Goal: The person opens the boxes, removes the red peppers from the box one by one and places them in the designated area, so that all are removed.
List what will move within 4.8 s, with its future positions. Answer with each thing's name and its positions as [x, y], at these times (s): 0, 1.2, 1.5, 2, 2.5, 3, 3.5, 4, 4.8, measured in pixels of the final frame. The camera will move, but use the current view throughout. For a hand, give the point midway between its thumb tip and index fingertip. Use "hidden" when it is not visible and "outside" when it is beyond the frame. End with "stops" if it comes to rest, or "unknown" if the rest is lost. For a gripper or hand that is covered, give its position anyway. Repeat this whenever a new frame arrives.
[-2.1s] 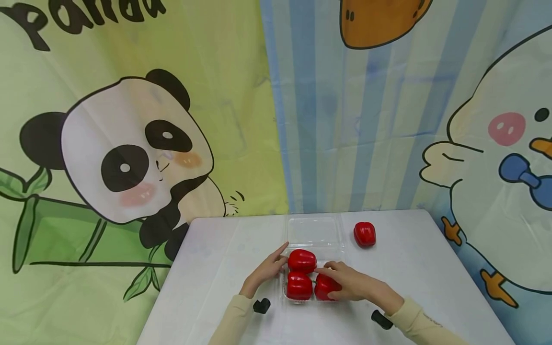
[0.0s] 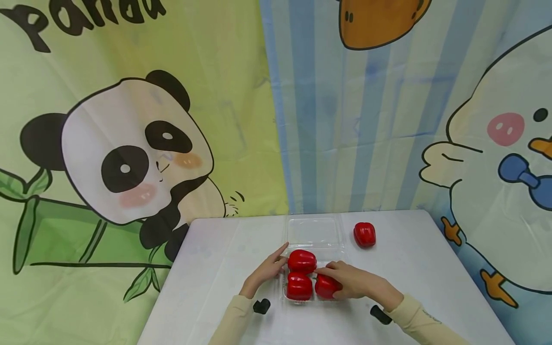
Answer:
red bell pepper: [329, 285] [333, 278] [336, 276] [338, 272] [342, 268] [349, 265] [356, 262] [362, 261] [375, 260]
right hand: [324, 289] [330, 283] [331, 280] [334, 275] [339, 271] [346, 268] [352, 266] [359, 265] [371, 263]

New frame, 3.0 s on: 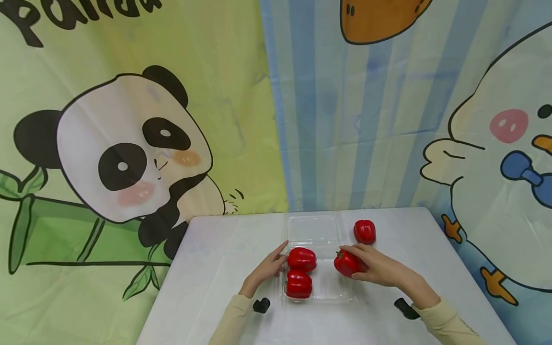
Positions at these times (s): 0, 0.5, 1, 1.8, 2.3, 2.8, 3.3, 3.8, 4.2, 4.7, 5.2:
red bell pepper: [349, 264] [356, 260] [362, 259] [375, 258] [383, 257] [389, 255] [393, 250] [390, 245] [389, 242] [388, 238] [387, 235]
right hand: [346, 267] [353, 264] [359, 264] [371, 261] [381, 258] [388, 253] [393, 248] [392, 242] [390, 240] [389, 235] [389, 232]

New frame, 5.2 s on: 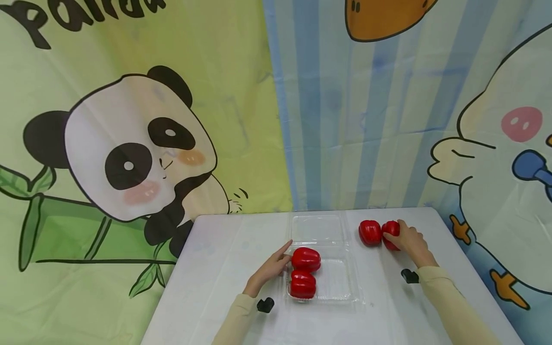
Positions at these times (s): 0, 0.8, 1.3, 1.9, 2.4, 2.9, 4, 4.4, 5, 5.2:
right hand: [395, 233] [396, 232] [397, 231] [394, 230] [384, 231] [367, 233] [337, 244] [328, 249] [315, 255] [311, 258]

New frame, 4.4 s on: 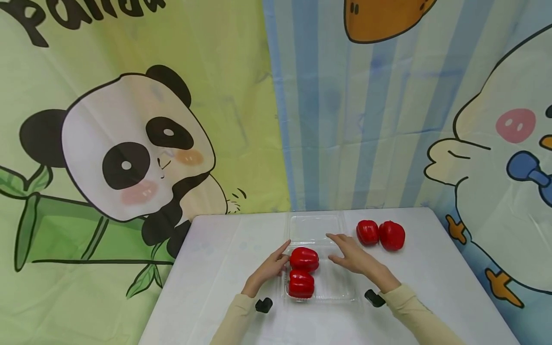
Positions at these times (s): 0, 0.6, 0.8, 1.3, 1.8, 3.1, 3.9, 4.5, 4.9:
right hand: [326, 249] [314, 254] [309, 257] [303, 263] [300, 265] [296, 267] [297, 266] stops

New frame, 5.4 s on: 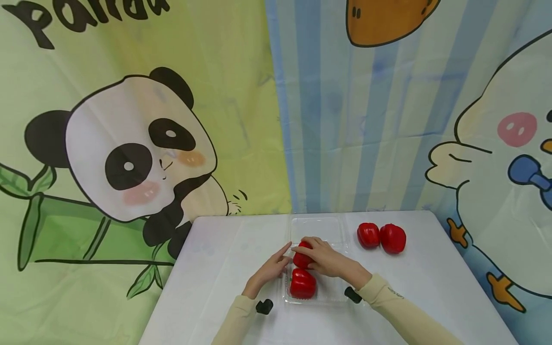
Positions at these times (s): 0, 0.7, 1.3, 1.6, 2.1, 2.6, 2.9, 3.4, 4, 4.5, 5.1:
red bell pepper: [306, 255] [308, 253] [313, 251] [316, 250] [321, 247] [323, 245] [327, 246] [332, 245] [336, 247] [340, 248] [347, 248]
right hand: [299, 261] [301, 259] [305, 257] [308, 255] [312, 253] [315, 251] [318, 251] [323, 251] [329, 251] [332, 252] [341, 252]

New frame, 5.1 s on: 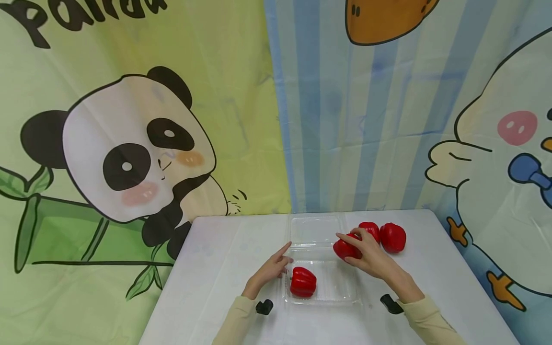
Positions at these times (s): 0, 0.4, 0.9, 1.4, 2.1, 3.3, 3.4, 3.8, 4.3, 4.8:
red bell pepper: [347, 247] [352, 247] [357, 248] [362, 249] [370, 253] [374, 255] stops
right hand: [341, 251] [346, 251] [352, 251] [357, 250] [365, 254] stops

